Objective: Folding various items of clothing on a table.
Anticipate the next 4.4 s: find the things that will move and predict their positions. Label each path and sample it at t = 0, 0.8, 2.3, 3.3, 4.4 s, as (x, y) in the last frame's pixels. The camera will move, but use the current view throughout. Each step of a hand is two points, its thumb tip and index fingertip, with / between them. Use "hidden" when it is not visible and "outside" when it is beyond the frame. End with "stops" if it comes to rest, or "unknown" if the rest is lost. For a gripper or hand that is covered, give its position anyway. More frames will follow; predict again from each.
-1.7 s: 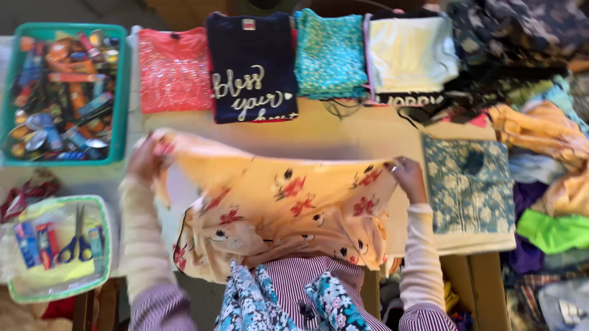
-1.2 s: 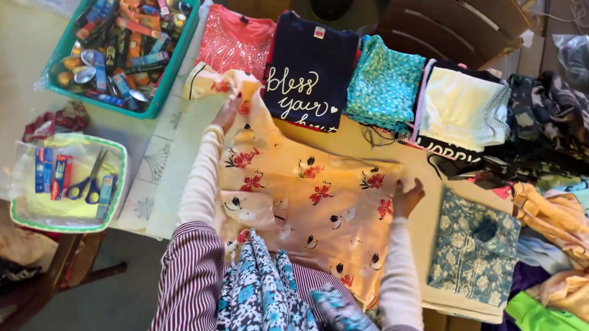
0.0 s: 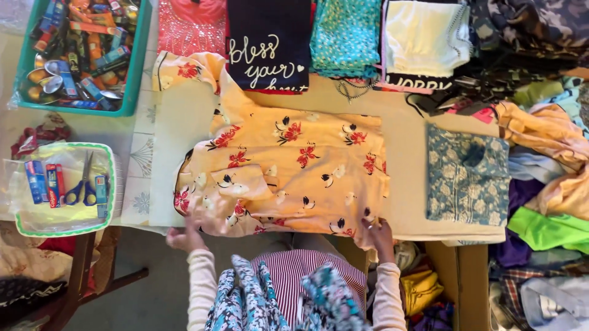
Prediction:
peach floral shirt: (285, 173) (286, 174) (287, 170) (282, 159) (282, 161)
left hand: (185, 212)/(174, 225) (200, 239)/(209, 227) (99, 262)/(113, 275) (197, 209)/(189, 209) (240, 190)/(226, 174)
right hand: (374, 219)/(378, 215) (374, 233)/(374, 235) (391, 249)/(391, 240) (379, 214)/(384, 210) (382, 179)/(387, 184)

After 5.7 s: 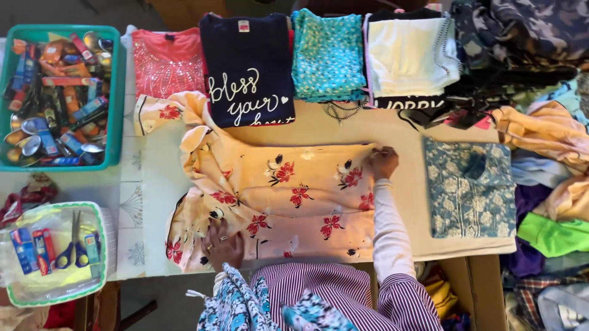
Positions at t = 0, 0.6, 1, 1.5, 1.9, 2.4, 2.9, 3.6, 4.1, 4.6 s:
left hand: (238, 233)/(226, 221) (206, 177)/(199, 168) (193, 142)/(186, 137) (304, 222)/(311, 212) (241, 216)/(227, 198) (224, 210)/(216, 198) (188, 213)/(186, 212) (205, 227)/(200, 221) (197, 224)/(196, 222) (199, 224)/(195, 223)
right hand: (379, 152)/(382, 148) (345, 218)/(346, 209) (357, 244)/(365, 231) (297, 189)/(300, 171) (313, 167)/(313, 153) (311, 153)/(304, 144) (324, 176)/(325, 168) (326, 198)/(318, 177) (339, 190)/(340, 186) (318, 190)/(323, 184)

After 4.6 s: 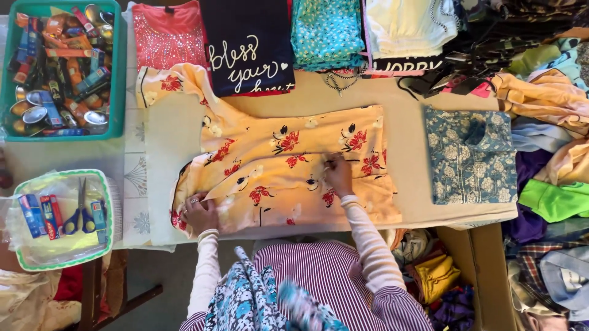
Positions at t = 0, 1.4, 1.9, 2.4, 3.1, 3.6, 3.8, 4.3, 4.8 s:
peach floral shirt: (281, 173) (283, 174) (284, 176) (284, 175) (287, 176) (290, 177) (290, 174) (292, 175) (287, 184)
left hand: (208, 197)/(204, 197) (266, 196)/(256, 175) (249, 185)/(237, 176) (217, 143)/(207, 141) (180, 83)/(180, 76) (175, 82)/(170, 86) (154, 81)/(153, 90) (160, 127)/(151, 141) (163, 218)/(156, 226)
right hand: (324, 164)/(329, 158) (336, 193)/(346, 172) (338, 192)/(349, 173) (338, 193)/(349, 173) (341, 194)/(352, 175) (343, 194)/(355, 175) (344, 194)/(356, 174) (367, 128)/(366, 101) (372, 164)/(371, 154)

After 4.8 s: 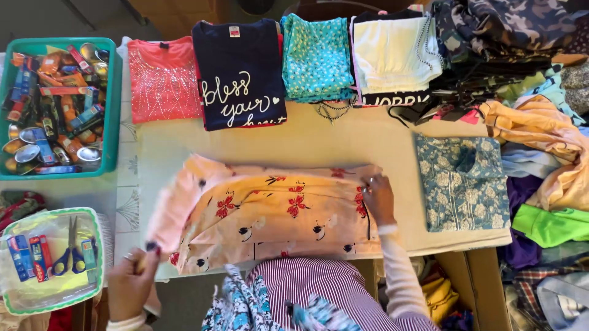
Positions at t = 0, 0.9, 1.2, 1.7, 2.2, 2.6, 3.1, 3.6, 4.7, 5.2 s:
left hand: (153, 254)/(146, 263) (208, 270)/(206, 267) (273, 241)/(268, 243) (267, 268)/(258, 257) (243, 285)/(245, 281) outside (157, 275)/(156, 259) (244, 246)/(239, 224) (210, 212)/(211, 209) (195, 196)/(190, 186)
right hand: (364, 188)/(362, 179) (344, 218)/(352, 207) (272, 275)/(270, 244) (270, 266)/(258, 259) (244, 245)/(225, 229) (242, 248)/(226, 230) (240, 244)/(233, 230) (295, 227)/(290, 221) (296, 216)/(295, 212) (332, 198)/(333, 188)

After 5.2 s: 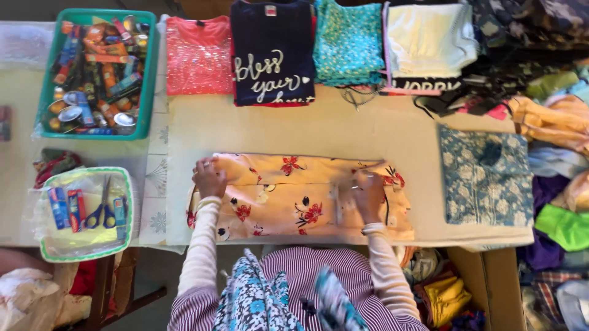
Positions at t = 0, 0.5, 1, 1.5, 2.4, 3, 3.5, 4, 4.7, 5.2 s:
peach floral shirt: (299, 197) (302, 200) (301, 192) (303, 192) (302, 185) (299, 184) (302, 185) (299, 188) (279, 187) (277, 188)
left hand: (221, 170)/(217, 160) (238, 166)/(233, 165) (240, 150)/(225, 143) (222, 146)/(217, 144) (256, 179)/(249, 161) (256, 178)/(250, 160) (255, 178)/(247, 160) (279, 191)/(265, 171) (293, 176)/(311, 177) (311, 189)/(307, 182)
right hand: (355, 184)/(356, 173) (376, 175)/(386, 175) (385, 168)/(393, 164) (402, 171)/(401, 163) (385, 173)/(390, 165) (394, 164)/(409, 174) (418, 169)/(423, 175) (401, 163)/(416, 178) (329, 186)/(334, 168) (327, 205)/(339, 191)

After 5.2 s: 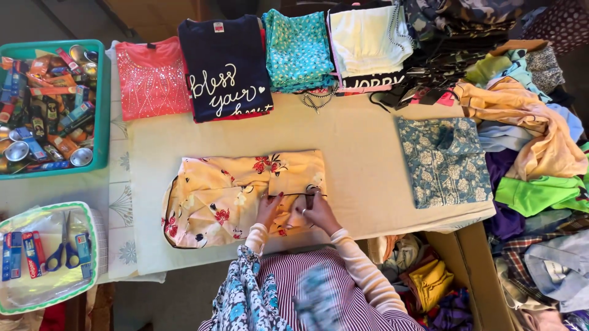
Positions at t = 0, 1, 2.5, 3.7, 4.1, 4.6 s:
left hand: (282, 194)/(279, 189) (295, 193)/(287, 172) (287, 181)/(276, 159) (278, 209)/(271, 208) (281, 204)/(267, 190) (304, 211)/(292, 186)
right hand: (300, 208)/(310, 192) (296, 206)/(299, 179) (324, 188)/(328, 183) (318, 196)/(325, 195) (322, 195)/(324, 194) (321, 197)/(322, 199)

